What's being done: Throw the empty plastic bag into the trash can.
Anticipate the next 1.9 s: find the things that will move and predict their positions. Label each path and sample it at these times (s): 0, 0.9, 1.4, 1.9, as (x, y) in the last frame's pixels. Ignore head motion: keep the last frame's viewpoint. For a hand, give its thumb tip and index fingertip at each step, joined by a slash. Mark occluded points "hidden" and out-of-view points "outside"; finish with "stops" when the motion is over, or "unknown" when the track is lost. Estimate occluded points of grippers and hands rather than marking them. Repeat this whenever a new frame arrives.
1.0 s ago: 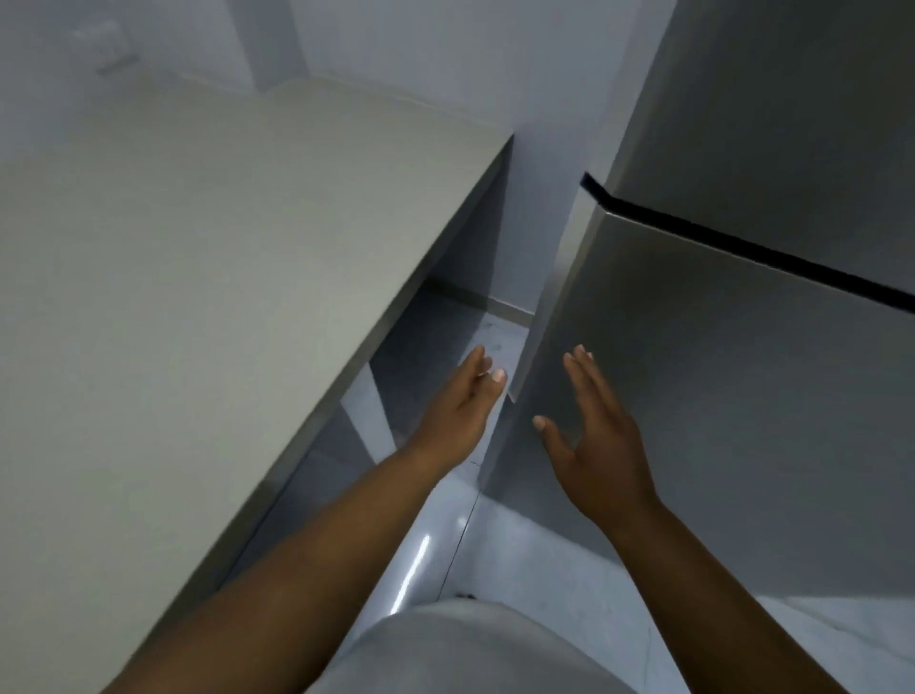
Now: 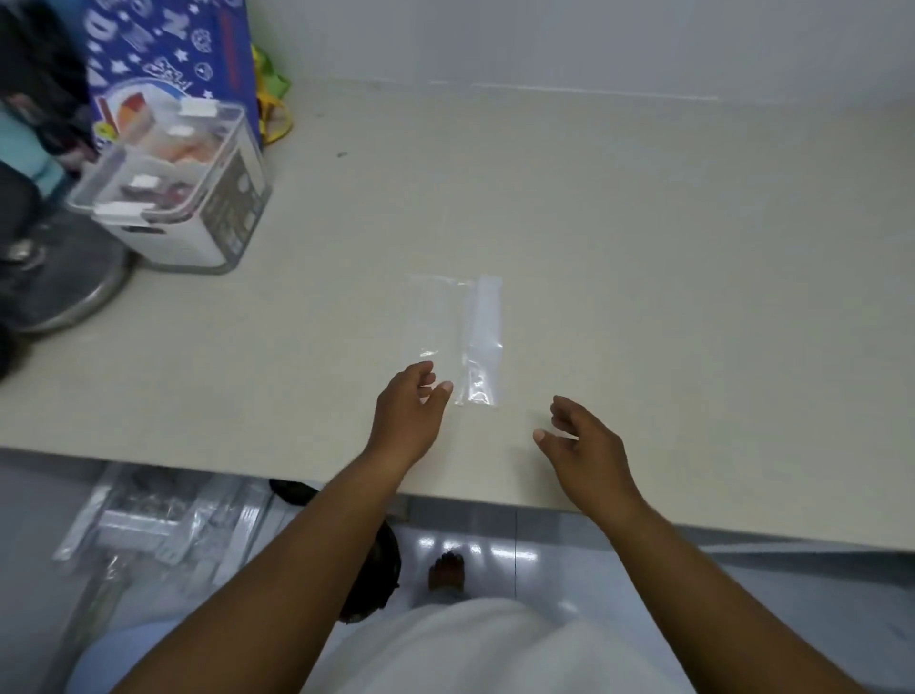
clear plastic bag: (456, 339) (396, 376) (305, 567) (359, 612)
left hand: (445, 384)/(433, 367) (357, 427)/(360, 435) (319, 658)/(328, 654) (373, 666)/(372, 659)
right hand: (539, 435)/(553, 400) (428, 406)/(439, 404) (371, 553)/(377, 548) (401, 580)/(397, 585)

